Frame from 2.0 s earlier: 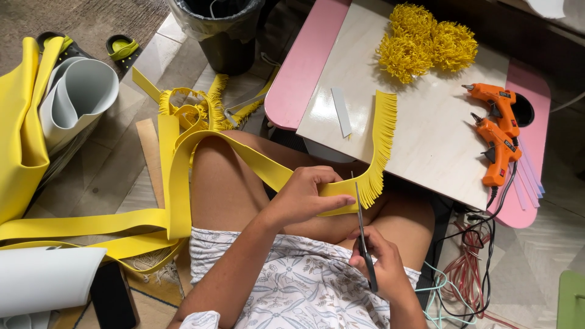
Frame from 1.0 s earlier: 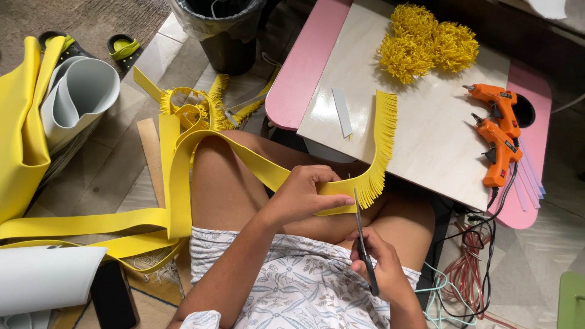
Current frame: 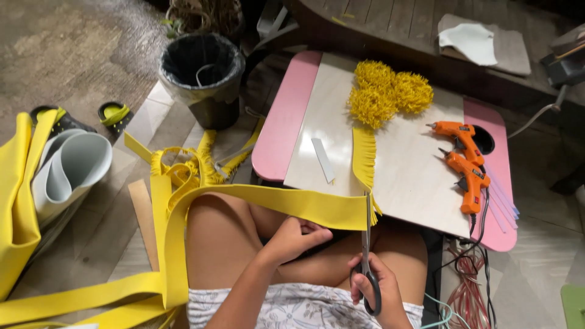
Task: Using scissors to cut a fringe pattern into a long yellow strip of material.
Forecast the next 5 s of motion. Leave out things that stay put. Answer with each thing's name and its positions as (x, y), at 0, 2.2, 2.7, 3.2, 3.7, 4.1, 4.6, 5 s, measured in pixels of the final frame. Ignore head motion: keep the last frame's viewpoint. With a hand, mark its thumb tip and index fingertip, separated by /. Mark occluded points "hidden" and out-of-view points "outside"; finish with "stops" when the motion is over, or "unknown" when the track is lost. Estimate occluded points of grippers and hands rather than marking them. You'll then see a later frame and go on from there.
black-handled scissors: (367, 256) (418, 206) (424, 212) (412, 216) (375, 215) (356, 220) (348, 220) (350, 221)
long yellow foam strip: (229, 190) (258, 188) (252, 179) (252, 177) (261, 173) (255, 175) (253, 172) (251, 169)
right hand: (354, 273)/(351, 265) (403, 212)/(402, 208) (410, 216)/(408, 212) (398, 222)/(394, 217) (363, 231)/(360, 227) (343, 235)/(345, 230) (337, 234)/(335, 224) (337, 234)/(338, 226)

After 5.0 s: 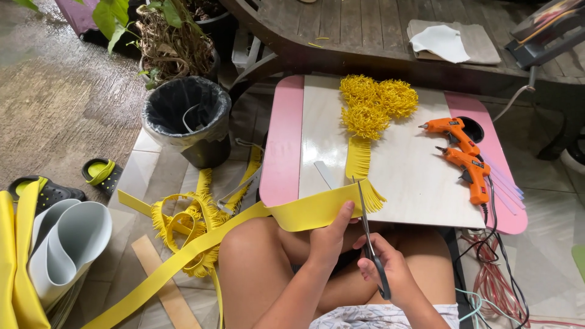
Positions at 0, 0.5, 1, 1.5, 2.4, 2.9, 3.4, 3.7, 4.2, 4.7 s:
black-handled scissors: (368, 241) (375, 245) (464, 224) (359, 171) (371, 194) (372, 257) (371, 249) stops
long yellow foam strip: (261, 209) (259, 210) (254, 217) (257, 210) (258, 206) (252, 193) stops
short fringed yellow foam piece: hidden hidden (369, 195) (367, 194) (311, 144) stops
left hand: (349, 207)/(347, 200) (353, 207)/(351, 199) (314, 199)/(315, 193) (309, 199)/(318, 198) (327, 194)/(322, 191) (354, 208)/(351, 206) (362, 213)/(359, 215) (362, 214)/(359, 212) (353, 213)/(349, 205) (357, 213)/(353, 208)
right hand: (359, 258)/(356, 247) (370, 264)/(364, 253) (424, 237)/(432, 221) (362, 195)/(368, 178) (356, 205)/(361, 192) (364, 271)/(358, 259) (361, 264)/(359, 250) (358, 266)/(361, 257) (359, 264)/(362, 257) (370, 266)/(361, 251)

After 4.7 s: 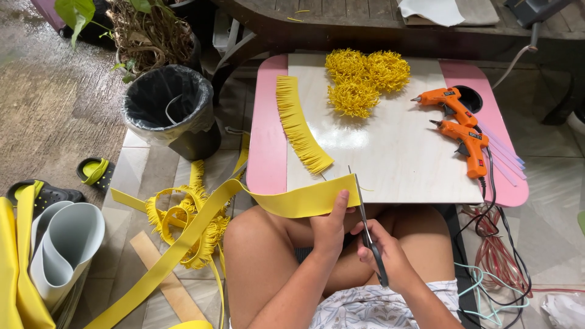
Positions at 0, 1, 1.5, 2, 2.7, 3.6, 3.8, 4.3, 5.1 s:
right hand: (361, 247)/(354, 232) (358, 249)/(354, 236) (353, 250)/(353, 237) (351, 250)/(354, 236) (348, 249)/(355, 235) (351, 248)/(352, 233) (347, 248)/(353, 233) (346, 248)/(354, 235) (349, 252)/(352, 232)

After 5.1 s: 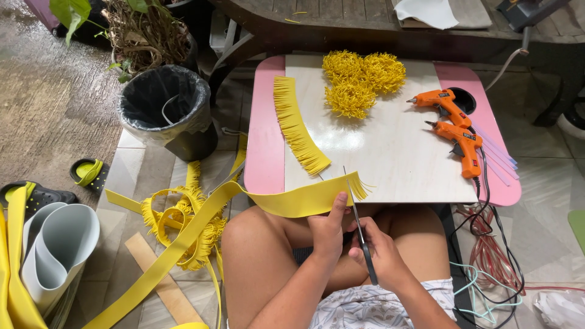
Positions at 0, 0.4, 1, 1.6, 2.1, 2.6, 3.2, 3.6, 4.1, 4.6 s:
left hand: (344, 197)/(338, 191) (339, 197)/(336, 190) (348, 204)/(345, 201) (344, 199)/(343, 204) (338, 196)/(336, 196) stops
right hand: (347, 252)/(350, 232) (346, 246)/(352, 236) (356, 235)/(352, 213) (358, 240)/(348, 219) (345, 246)/(347, 231) (348, 251)/(346, 234) (347, 252)/(346, 232) (346, 251)/(348, 236) (342, 248)/(348, 237) (341, 249)/(348, 236)

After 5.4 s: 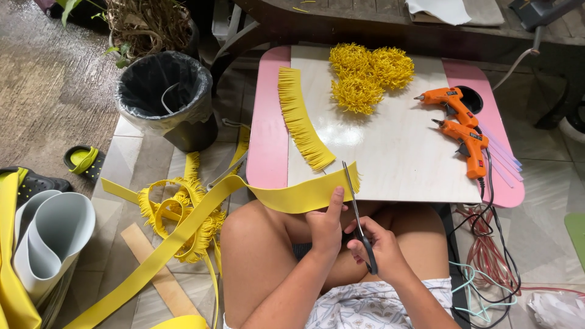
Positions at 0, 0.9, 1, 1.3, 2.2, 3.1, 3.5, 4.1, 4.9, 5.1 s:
left hand: (339, 192)/(336, 188) (340, 193)/(335, 190) (339, 192)/(336, 190) (340, 193)/(336, 188) (338, 191)/(334, 188) (337, 191)/(334, 186) (347, 198)/(343, 195) (350, 200)/(348, 202) (341, 187)/(337, 185) (342, 188)/(338, 186)
right hand: (347, 245)/(349, 233) (342, 246)/(349, 234) (343, 245)/(349, 235) (346, 247)/(347, 230) (342, 249)/(348, 232) (346, 242)/(352, 236) (355, 240)/(350, 221) (351, 231)/(350, 220) (352, 241)/(347, 224) (347, 237)/(351, 227)

